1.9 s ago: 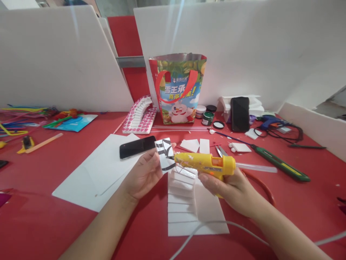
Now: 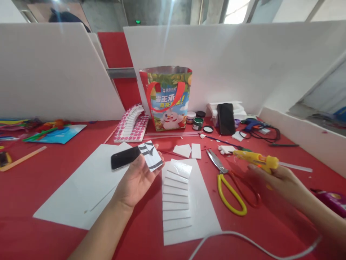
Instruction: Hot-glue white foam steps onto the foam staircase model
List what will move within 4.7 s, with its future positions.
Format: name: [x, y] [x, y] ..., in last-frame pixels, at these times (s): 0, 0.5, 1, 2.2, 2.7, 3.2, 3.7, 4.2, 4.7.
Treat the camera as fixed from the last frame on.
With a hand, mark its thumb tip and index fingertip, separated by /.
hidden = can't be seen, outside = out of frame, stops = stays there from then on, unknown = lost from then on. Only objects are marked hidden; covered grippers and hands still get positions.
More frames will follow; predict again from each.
white foam step with black-patterned back: [150, 156] [156, 158] [170, 165] [185, 161] [181, 164] [180, 167] stops
left hand: [144, 152]/[148, 141] [150, 154]/[157, 147] [170, 171]/[172, 156] [166, 158]/[169, 159] [166, 159]/[171, 160] [169, 162]/[170, 164] stops

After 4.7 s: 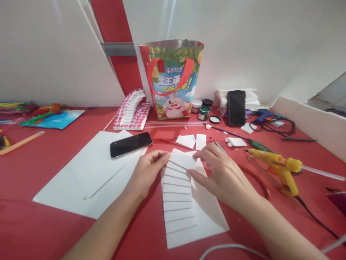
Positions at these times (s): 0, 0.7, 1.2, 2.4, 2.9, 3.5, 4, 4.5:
right hand: [191, 168]/[194, 161] [186, 167]/[200, 174] [184, 169]/[199, 174] [188, 163]/[200, 172] [187, 164]/[201, 171] [187, 161]/[200, 172] [185, 163]/[197, 169] [186, 162]/[199, 168]

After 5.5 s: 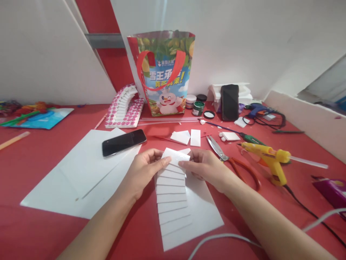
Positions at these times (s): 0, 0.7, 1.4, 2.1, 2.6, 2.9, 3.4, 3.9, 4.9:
plain white foam step: [181, 136] [181, 136] [181, 136] [181, 136] [181, 136] [182, 138] [179, 127] [142, 137] [150, 145]
left hand: [174, 156]/[168, 157] [174, 157]/[166, 157] [173, 154]/[167, 159] [164, 147]/[161, 157] [173, 135]/[171, 133] [180, 143]/[186, 138] [182, 132]/[183, 125] [146, 135]/[146, 135] [150, 145]/[153, 140]
right hand: [177, 163]/[189, 166] [177, 162]/[189, 165] [180, 160]/[189, 166] [203, 141]/[211, 151] [230, 153]/[238, 163] [243, 161]/[256, 173] [282, 175]/[294, 190] [283, 191]/[277, 191] [190, 224]/[181, 213]

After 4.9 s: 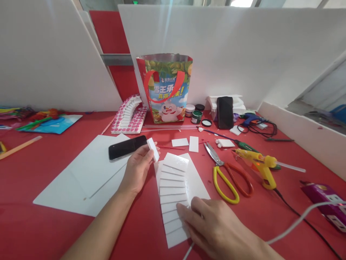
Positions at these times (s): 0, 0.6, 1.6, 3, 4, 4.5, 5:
yellow hot glue gun: [259, 161] [259, 161] [259, 161] [257, 154] [209, 159] [207, 160] [206, 161]
plain white foam step: [153, 149] [154, 150] [154, 149] [149, 148] [164, 158] [166, 161] [166, 161]
left hand: [153, 149]/[156, 145] [155, 149]/[157, 145] [155, 149]/[157, 145] [147, 145]/[151, 142] [156, 155]/[167, 157] [160, 158]/[170, 157] [161, 159]/[173, 156]
right hand: [187, 220]/[179, 211] [186, 209]/[176, 196] [185, 191]/[178, 175] [245, 159]/[248, 166] [194, 167]/[199, 177] [193, 168]/[199, 180] [192, 170]/[196, 178]

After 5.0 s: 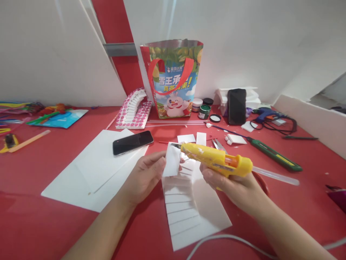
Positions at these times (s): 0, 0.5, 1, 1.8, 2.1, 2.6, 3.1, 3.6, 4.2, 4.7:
yellow hot glue gun: [220, 160] [219, 162] [217, 163] [212, 168] [208, 172] [205, 177] [224, 164] [222, 163] [219, 165] [213, 169]
plain white foam step: [172, 160] [172, 160] [172, 160] [167, 155] [163, 152] [157, 148] [170, 161] [172, 162] [170, 162] [167, 157]
left hand: [167, 157]/[180, 154] [165, 157]/[177, 158] [167, 158]/[178, 153] [164, 155]/[171, 147] [160, 153]/[168, 146] [155, 148]/[160, 138] [167, 162]/[176, 156] [169, 164]/[179, 159] [168, 162]/[176, 155] [163, 158]/[169, 150]
right hand: [202, 171]/[207, 180] [201, 172]/[210, 183] [200, 173]/[203, 181] [197, 181]/[205, 197] [194, 184]/[191, 186] [193, 191]/[194, 194] [204, 172]/[210, 183] [201, 174]/[212, 185] [200, 178]/[212, 192] [196, 179]/[207, 196]

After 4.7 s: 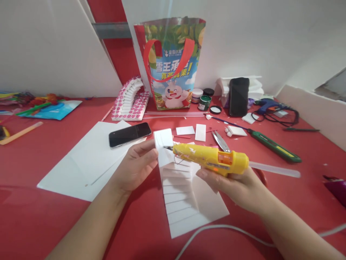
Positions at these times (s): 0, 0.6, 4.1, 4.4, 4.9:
yellow hot glue gun: [215, 159] [208, 163] [296, 156] stops
plain white foam step: [164, 147] [158, 142] [158, 143] [171, 141] [192, 148]
left hand: [161, 148]/[167, 140] [154, 143]/[161, 135] [152, 141]/[158, 134] [166, 150]/[173, 138] [186, 156]/[200, 144]
right hand: [195, 170]/[207, 187] [193, 176]/[199, 188] unknown

